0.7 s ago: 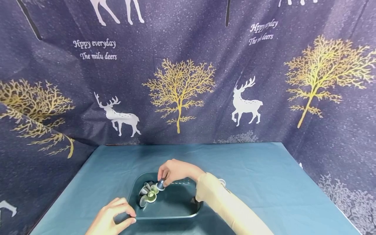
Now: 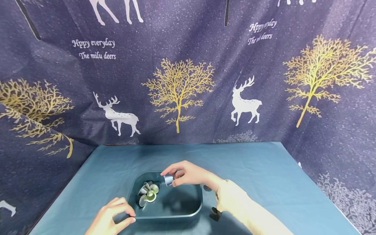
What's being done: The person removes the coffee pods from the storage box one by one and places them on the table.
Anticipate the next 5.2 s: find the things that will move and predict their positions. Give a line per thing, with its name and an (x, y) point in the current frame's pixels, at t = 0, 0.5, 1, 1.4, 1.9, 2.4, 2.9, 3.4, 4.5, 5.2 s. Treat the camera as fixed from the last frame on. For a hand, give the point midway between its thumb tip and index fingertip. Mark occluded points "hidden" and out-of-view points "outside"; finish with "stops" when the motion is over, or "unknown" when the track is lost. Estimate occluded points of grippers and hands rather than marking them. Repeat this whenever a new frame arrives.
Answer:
blue coffee pod: (169, 180) (178, 174) (189, 174) (198, 175) (207, 179) (210, 188) (211, 193) (212, 195) stops
right hand: (166, 181) (178, 176) (188, 176) (195, 178) (204, 182) (208, 192) (210, 197) stops

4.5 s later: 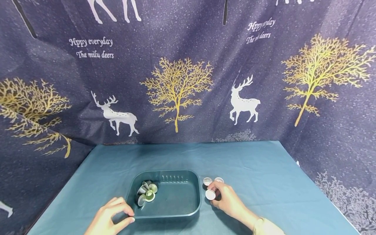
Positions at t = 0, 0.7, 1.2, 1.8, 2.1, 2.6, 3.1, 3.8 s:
right hand: (210, 198) (209, 196) (211, 192) (209, 184) (204, 177) (193, 173) (177, 169) (159, 171)

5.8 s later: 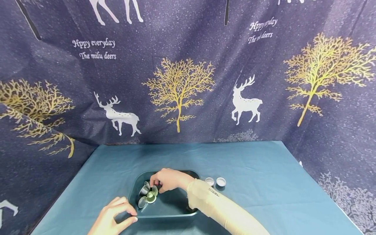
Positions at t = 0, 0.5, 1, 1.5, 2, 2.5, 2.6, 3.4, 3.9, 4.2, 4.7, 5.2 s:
dark foil-topped coffee pod: (156, 189) (155, 189) (154, 184) (158, 182) (167, 179) (180, 179) (182, 179) (205, 181) (214, 185) (219, 187) (222, 191) (225, 193)
right hand: (154, 191) (154, 190) (153, 185) (158, 184) (166, 180) (178, 182) (181, 182) (204, 183) (212, 187) (217, 190) (222, 194) (224, 198)

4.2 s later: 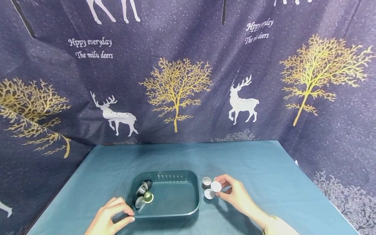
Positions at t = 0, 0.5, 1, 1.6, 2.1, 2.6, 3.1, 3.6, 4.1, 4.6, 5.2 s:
dark foil-topped coffee pod: (216, 187) (220, 190) (222, 192) stops
right hand: (214, 189) (219, 194) (221, 197) (222, 197) (222, 197) (222, 198) (222, 198) (221, 197) (222, 194) (217, 182) (200, 175)

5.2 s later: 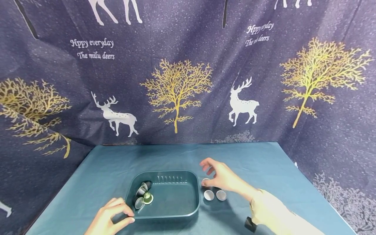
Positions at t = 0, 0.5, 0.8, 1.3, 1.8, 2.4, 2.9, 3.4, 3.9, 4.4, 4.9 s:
dark foil-topped coffee pod: (146, 186) (146, 186) (146, 186) (146, 186) (146, 186) (146, 186) (147, 189) (148, 190) (149, 190) (151, 180) (161, 170)
right hand: (200, 176) (185, 172) (174, 171) (155, 174) (146, 181) (143, 188) (145, 193) (146, 194) (149, 193) (150, 184) (159, 174)

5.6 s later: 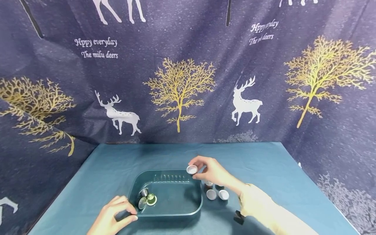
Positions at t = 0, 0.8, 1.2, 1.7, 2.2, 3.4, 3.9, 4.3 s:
dark foil-topped coffee pod: (192, 170) (223, 171) (229, 174) (232, 179) (233, 181) stops
right hand: (190, 172) (221, 173) (226, 177) (230, 181) (231, 184) (230, 182) (230, 181) (231, 179)

